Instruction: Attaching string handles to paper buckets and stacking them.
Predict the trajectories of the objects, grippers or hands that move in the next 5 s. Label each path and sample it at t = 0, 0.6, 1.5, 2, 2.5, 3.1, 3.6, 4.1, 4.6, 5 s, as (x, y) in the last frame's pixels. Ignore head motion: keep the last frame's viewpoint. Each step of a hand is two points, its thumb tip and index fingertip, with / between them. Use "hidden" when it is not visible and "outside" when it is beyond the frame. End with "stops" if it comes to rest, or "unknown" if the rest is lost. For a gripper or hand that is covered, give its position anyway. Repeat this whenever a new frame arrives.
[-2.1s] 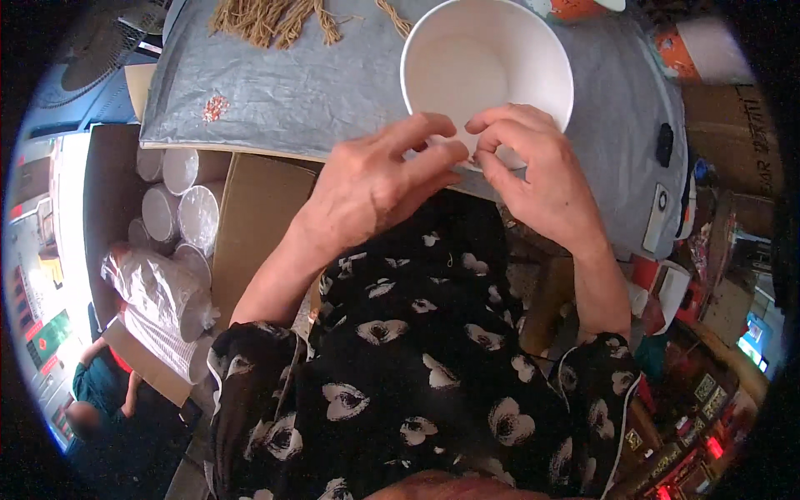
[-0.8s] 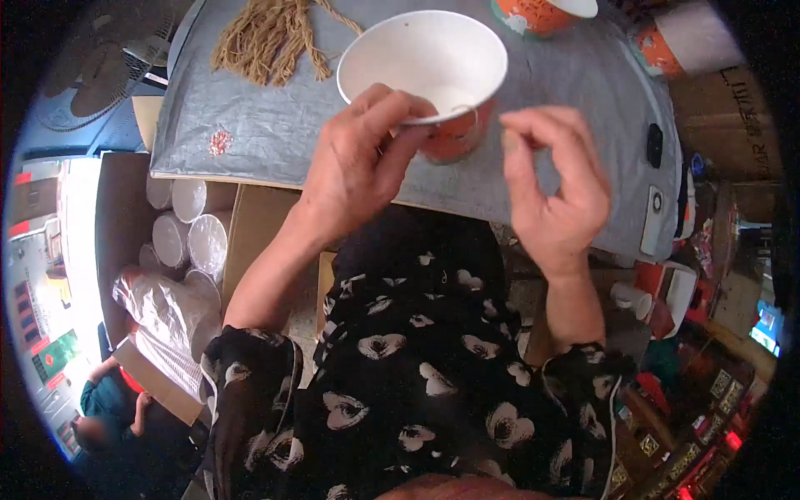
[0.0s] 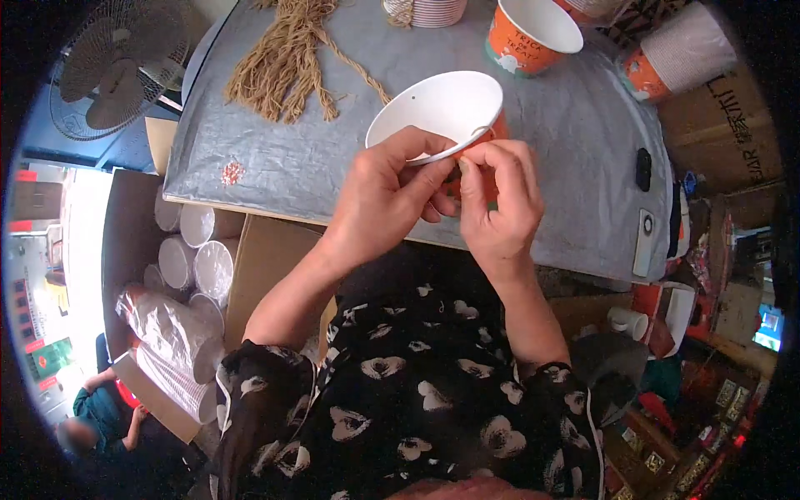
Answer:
orange paper bucket with white interior: (445, 127) (445, 128) (445, 126) (446, 116) stops
single jute string: (480, 131) (479, 124) (487, 129) (485, 142) (449, 188) (458, 182) (454, 180) (471, 192) (514, 168) (521, 169)
left hand: (448, 165)/(456, 157) (450, 162)/(455, 154) (456, 165)/(461, 155) (448, 156)/(453, 143) (413, 175)/(407, 162) (444, 215)/(446, 218) (437, 208)/(451, 194) (457, 166)/(459, 156) (512, 146)/(505, 156) (514, 163)/(511, 168)
right hand: (463, 162)/(474, 153) (466, 164)/(481, 154) (468, 163)/(485, 149) (474, 167)/(484, 162) (466, 216)/(462, 215) (465, 218)/(444, 223) (461, 230)/(454, 231) (488, 224)/(489, 219) (527, 177)/(532, 171) (533, 176)/(528, 176)

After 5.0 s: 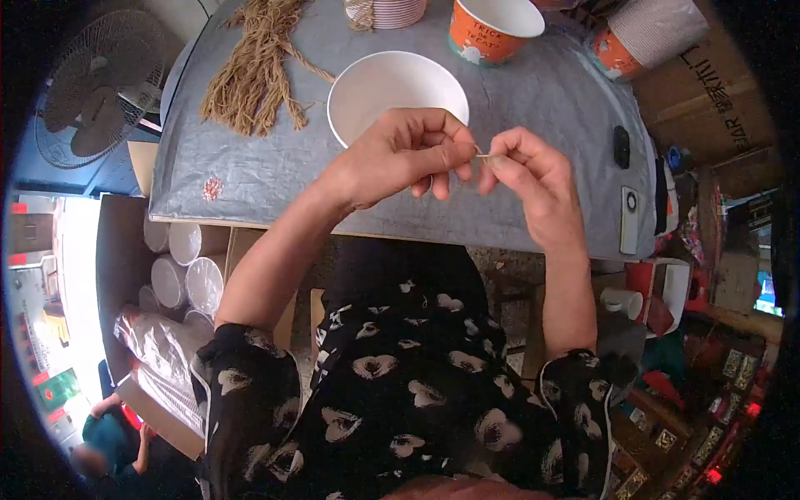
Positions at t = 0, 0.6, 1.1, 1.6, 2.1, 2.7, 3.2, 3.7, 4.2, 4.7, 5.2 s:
single jute string: (481, 155) (482, 156) (473, 164) (470, 163) (472, 164) (466, 165) (466, 162) (476, 159) (471, 173) (464, 177) (457, 178)
left hand: (472, 150)/(472, 155) (464, 158)/(468, 160) (458, 176)/(459, 171) (453, 175)/(455, 173) (449, 166)/(453, 175) (446, 163)/(449, 170) (444, 155)/(452, 170) (452, 166)/(455, 170) (453, 174)/(456, 166) (448, 173)/(449, 157) (440, 172)/(442, 160)
right hand: (494, 160)/(491, 161) (504, 145)/(501, 149) (492, 147)/(487, 145) (492, 146)/(484, 144) (494, 145)/(489, 153) (497, 147)/(476, 150) (489, 157)/(483, 162) (500, 143)/(490, 149) (476, 147)/(471, 153) (464, 154)/(459, 156) (459, 153)/(453, 160)

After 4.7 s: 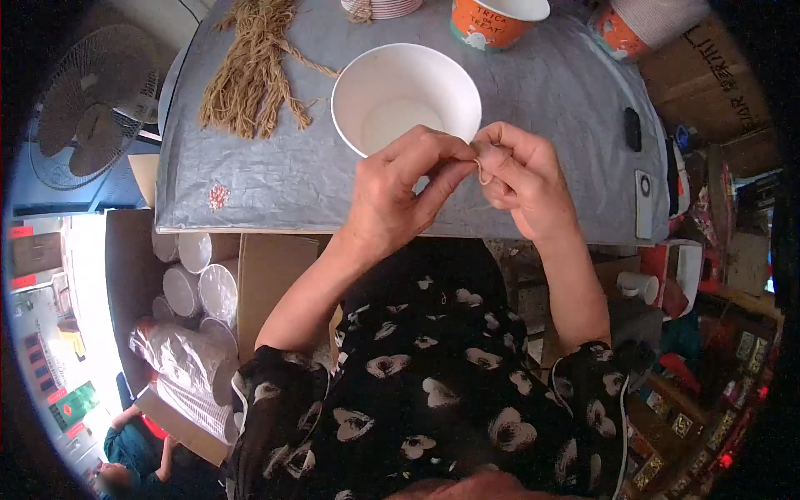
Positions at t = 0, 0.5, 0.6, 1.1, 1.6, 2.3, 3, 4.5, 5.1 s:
single jute string: (481, 172) (474, 174) (474, 174) (473, 171) (471, 174) (453, 139) (459, 145) (464, 159) (466, 169)
left hand: (464, 169)/(464, 152) (455, 168)/(457, 155) (454, 167)/(456, 154) (450, 167)/(460, 153) (437, 175)/(463, 156) (432, 136)/(435, 128) (449, 148)/(452, 143) (454, 161)/(458, 155) (451, 161)/(451, 158)
right hand: (480, 148)/(474, 150) (475, 148)/(468, 154) (475, 148)/(468, 155) (476, 146)/(462, 156) (474, 145)/(462, 162) (479, 141)/(470, 133) (468, 153)/(470, 149) (473, 149)/(470, 158) (470, 156)/(461, 154)

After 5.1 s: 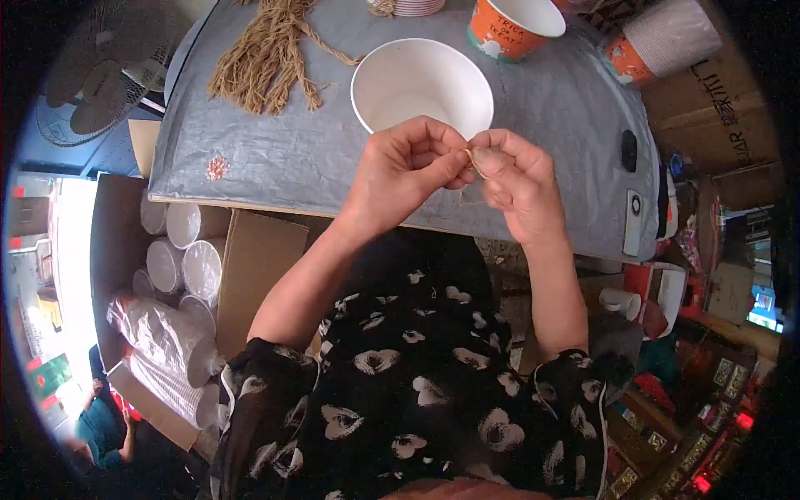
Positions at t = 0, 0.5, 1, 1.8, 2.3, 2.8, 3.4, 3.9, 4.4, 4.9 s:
orange paper bucket with white interior: (421, 96) (421, 96) (421, 96) (421, 96) (421, 96) (421, 96) (421, 96) (435, 91) (451, 88) (451, 88)
single jute string: (475, 162) (474, 167) (475, 154) (481, 147) (506, 133) (493, 136) (530, 126) (590, 123) (561, 133) (563, 142)
left hand: (462, 153)/(462, 150) (462, 159)/(456, 156) (456, 151)/(461, 135) (457, 149)/(465, 131) (491, 150)/(497, 138) (478, 132)/(479, 132) (452, 153)/(453, 144) (425, 155)/(422, 142) (480, 159)/(479, 137) (457, 189)/(457, 188)
right hand: (481, 150)/(471, 149) (478, 154)/(468, 152) (490, 148)/(476, 145) (499, 137)/(491, 138) (514, 131)/(507, 126) (508, 145)/(504, 146) (591, 128)/(572, 115) (634, 138)/(616, 119) (607, 144)/(587, 140) (590, 156)/(577, 154)

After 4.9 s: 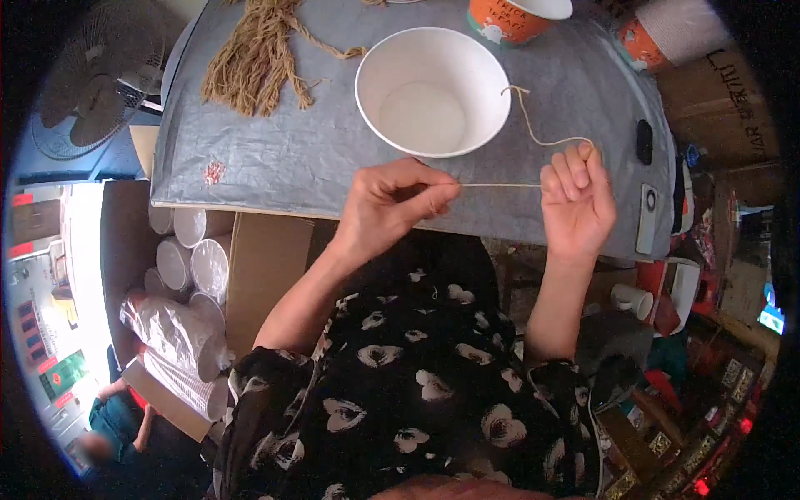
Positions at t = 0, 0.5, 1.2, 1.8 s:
single jute string: (569, 140) (525, 140) (497, 178) (518, 81)
left hand: (451, 192)/(453, 191) (429, 196)/(427, 195) (427, 201)/(428, 186) (373, 158)/(373, 128)
right hand: (600, 156)/(585, 154) (536, 163)/(543, 146) (507, 178)/(502, 178) (535, 55)/(532, 46)

